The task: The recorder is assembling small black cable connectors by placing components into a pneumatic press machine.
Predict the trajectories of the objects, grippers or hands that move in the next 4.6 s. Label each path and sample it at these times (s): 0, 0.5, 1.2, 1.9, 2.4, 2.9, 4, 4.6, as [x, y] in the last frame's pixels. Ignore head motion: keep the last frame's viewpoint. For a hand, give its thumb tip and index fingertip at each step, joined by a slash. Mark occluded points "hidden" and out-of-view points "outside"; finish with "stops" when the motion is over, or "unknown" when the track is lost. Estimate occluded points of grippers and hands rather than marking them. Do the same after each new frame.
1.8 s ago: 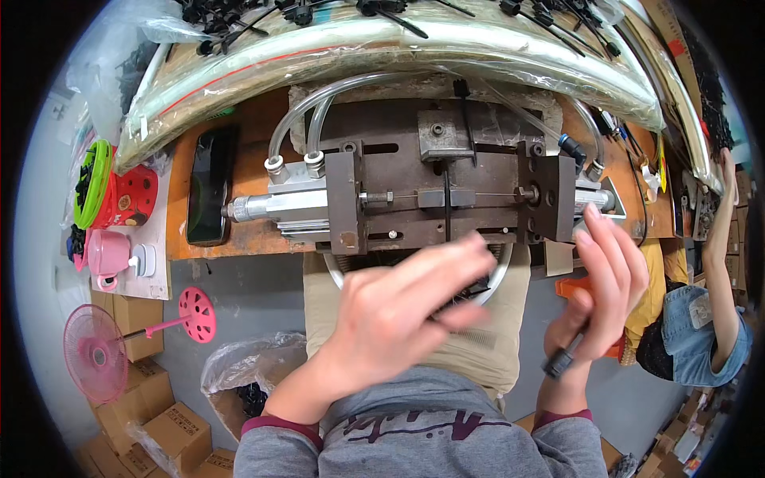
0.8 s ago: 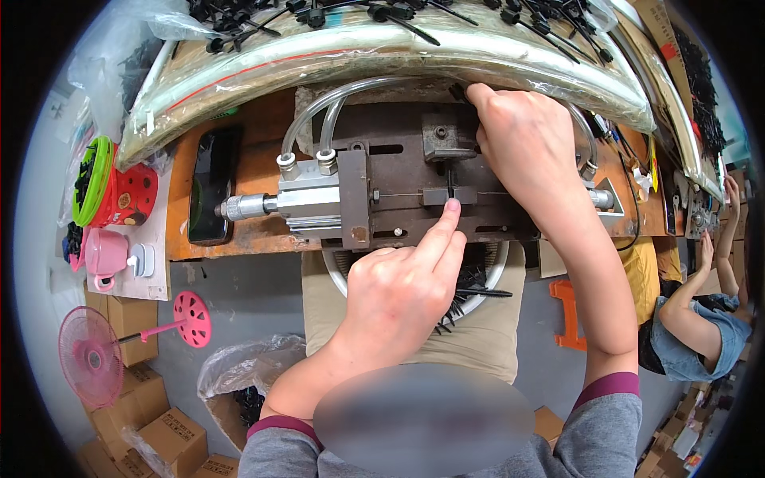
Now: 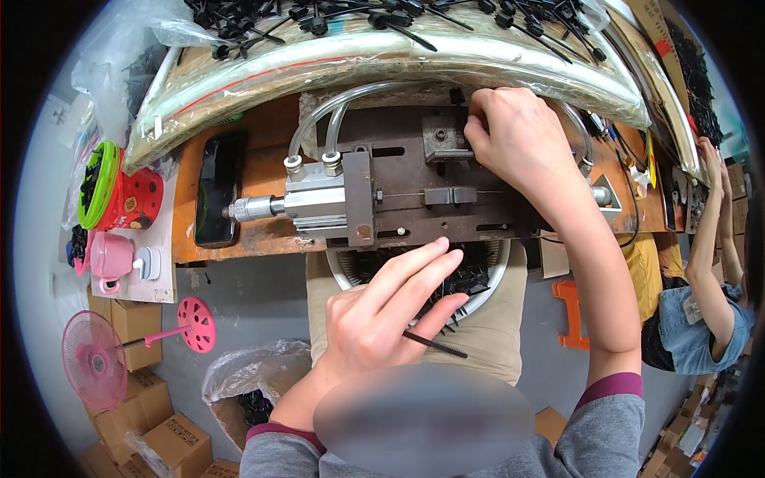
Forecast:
black stemmed connector: [458, 103] [458, 100] [454, 280] [449, 183] [452, 217] hidden hidden hidden
black stemmed connector: [433, 344] [430, 354] [383, 317] [488, 287] [492, 291] [490, 292] hidden hidden
left hand: [454, 304]/[451, 255] [451, 310]/[455, 271] [449, 314]/[449, 263] [451, 263]/[451, 240] [476, 305]/[472, 288] [476, 318]/[463, 324] unknown
right hand: [477, 123]/[487, 117] [473, 130]/[490, 118] [488, 261]/[484, 241] [518, 268]/[528, 247] [519, 278]/[514, 265] [514, 266]/[492, 259] [631, 266]/[617, 258] [588, 252]/[580, 231]

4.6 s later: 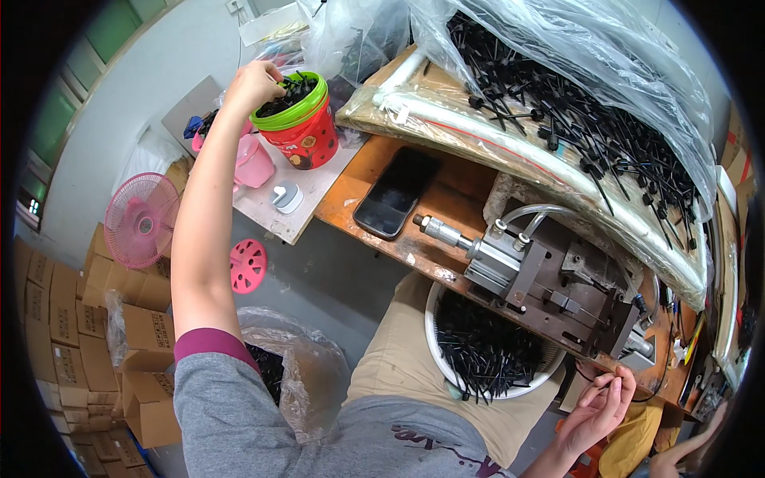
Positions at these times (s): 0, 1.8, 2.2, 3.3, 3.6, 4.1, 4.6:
black stemmed connector: hidden [550, 373] [549, 377] [563, 323] [564, 291] [564, 293] hidden
left hand: [283, 92]/[279, 83] [491, 406]/[510, 394] [494, 406]/[512, 395] [521, 376]/[540, 358] [535, 347]/[547, 331] [535, 342]/[546, 331] [522, 393]/[534, 374]
right hand: [620, 382]/[622, 366] [573, 356]/[564, 352] [570, 360]/[561, 356] [586, 353]/[594, 327] [585, 366]/[588, 351] [620, 185]/[633, 160] [604, 163]/[600, 140]

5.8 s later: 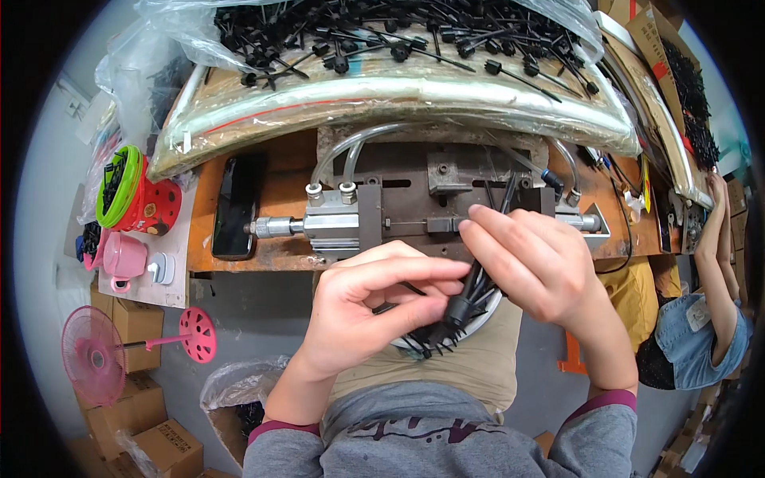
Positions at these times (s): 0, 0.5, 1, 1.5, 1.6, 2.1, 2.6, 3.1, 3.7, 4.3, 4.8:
bunch of black connectors: [478, 277] [547, 287] [569, 288] [518, 305] [502, 316] [551, 293] [551, 314] [537, 303] [539, 296] hidden hidden
black stemmed connector: hidden [453, 268] [452, 213] [453, 239] [453, 239] hidden hidden hidden hidden hidden hidden
black stemmed connector: hidden hidden hidden hidden hidden hidden hidden [453, 241] [453, 214] hidden hidden
black stemmed connector: hidden hidden hidden hidden hidden hidden hidden hidden hidden [456, 238] [453, 213]
left hand: [443, 308]/[452, 260] [445, 333]/[450, 290] [447, 286]/[452, 264] [483, 329]/[489, 295] [487, 337]/[495, 304] [443, 293]/[452, 271] [453, 293]/[457, 267] [454, 308]/[458, 281] [456, 288]/[454, 264] [455, 311]/[460, 281] [453, 288]/[455, 262]
right hand: [489, 265]/[478, 228] [530, 264]/[535, 240] [542, 283]/[537, 283] [497, 302]/[506, 277] [484, 307]/[491, 277] [516, 291]/[517, 276] [521, 289]/[527, 274] [502, 292]/[496, 271] [538, 289]/[502, 274] [536, 280]/[501, 277] [566, 294]/[528, 296]

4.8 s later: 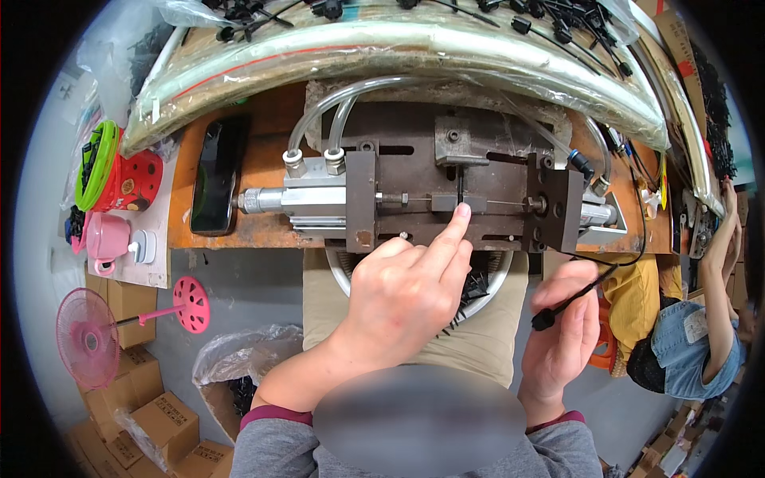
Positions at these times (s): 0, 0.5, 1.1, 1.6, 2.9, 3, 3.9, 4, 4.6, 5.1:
black stemmed connector: [567, 302] [488, 224] [461, 188] [463, 187] hidden hidden hidden hidden hidden hidden
bunch of black connectors: hidden hidden outside outside [472, 234] [471, 233] [551, 293] [547, 293] [519, 290] [555, 288]
black stemmed connector: hidden hidden hidden hidden [500, 267] [496, 265] [459, 189] [459, 190] [459, 223] hidden
left hand: [455, 275]/[459, 246] [464, 305]/[481, 280] [451, 270]/[456, 250] [454, 269]/[458, 251] [499, 320]/[495, 262] [496, 321]/[493, 266] [459, 272]/[458, 248] [456, 273]/[457, 249] [480, 338]/[495, 299] [451, 275]/[457, 251]
right hand: [585, 299]/[540, 293] [555, 129]/[557, 112] [502, 12]/outside outside [462, 314]/[463, 296] [460, 315]/[463, 297] [518, 277]/[538, 274] [515, 278]/[534, 274] [492, 288]/[509, 268] [531, 267]/[545, 259]

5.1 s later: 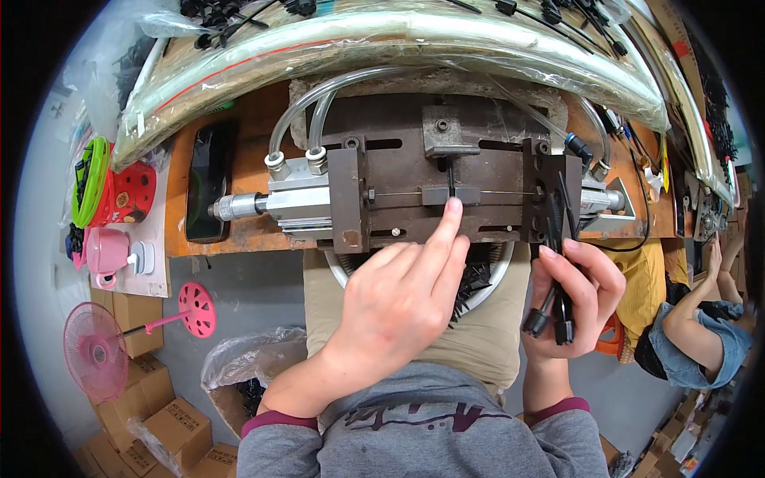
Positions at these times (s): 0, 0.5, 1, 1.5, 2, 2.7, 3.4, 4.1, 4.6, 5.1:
bunch of black connectors: [557, 281] [535, 291] [569, 281] [581, 291] [546, 247] [560, 277] [553, 232] hidden hidden hidden
black stemmed connector: [452, 184] [452, 218] hidden hidden hidden hidden hidden hidden hidden hidden
black stemmed connector: hidden hidden [451, 202] [454, 181] hidden hidden hidden hidden hidden hidden
black stemmed connector: hidden hidden hidden hidden [503, 311] [453, 181] [453, 229] hidden hidden hidden
black stemmed connector: hidden hidden hidden hidden hidden hidden [478, 232] [453, 181] hidden hidden
black stemmed connector: hidden hidden hidden hidden hidden hidden hidden [552, 254] [455, 207] [451, 210]
left hand: [449, 270]/[454, 245] [498, 359]/[512, 306] [458, 290]/[464, 263] [449, 267]/[453, 242] [487, 344]/[502, 309] [445, 267]/[454, 243] [464, 312]/[480, 280] [447, 269]/[451, 241] [427, 361]/[434, 341] [425, 303]/[426, 282]
right hand: [532, 259]/[545, 251] [505, 297]/[530, 274] [538, 267]/[555, 254] [549, 273]/[572, 270] [497, 285]/[503, 260] [536, 271]/[559, 270] [492, 279]/[521, 256] [508, 286]/[542, 267] [462, 275]/[467, 257] [469, 267]/[477, 240]

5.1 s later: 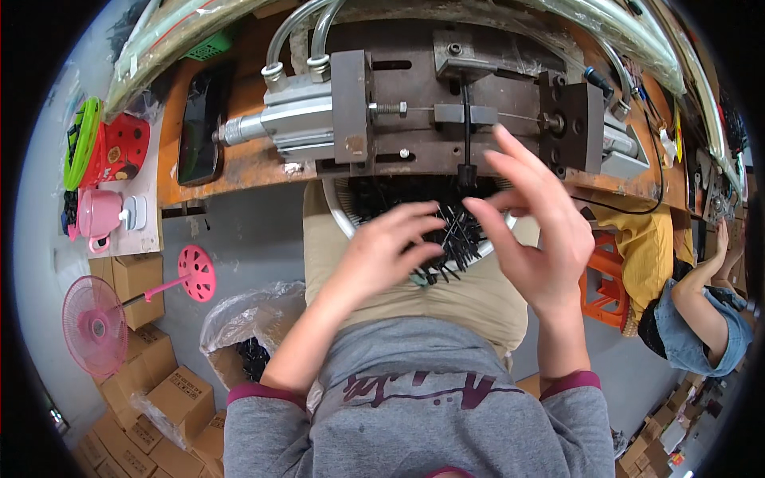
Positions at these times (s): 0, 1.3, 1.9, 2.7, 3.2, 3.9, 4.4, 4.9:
black stemmed connector: hidden hidden hidden outside outside [483, 71] [561, 218] [454, 130]
left hand: [433, 248]/[434, 226] [355, 217]/[325, 188] [384, 243]/[360, 207] [400, 270]/[401, 252] [408, 273]/[407, 265] [391, 456]/[368, 449] outside [461, 236]/[471, 182]
right hand: [485, 202]/[495, 169] [440, 260]/[447, 197] outside outside outside [442, 82]/[473, 71] [504, 231]/[527, 207] outside

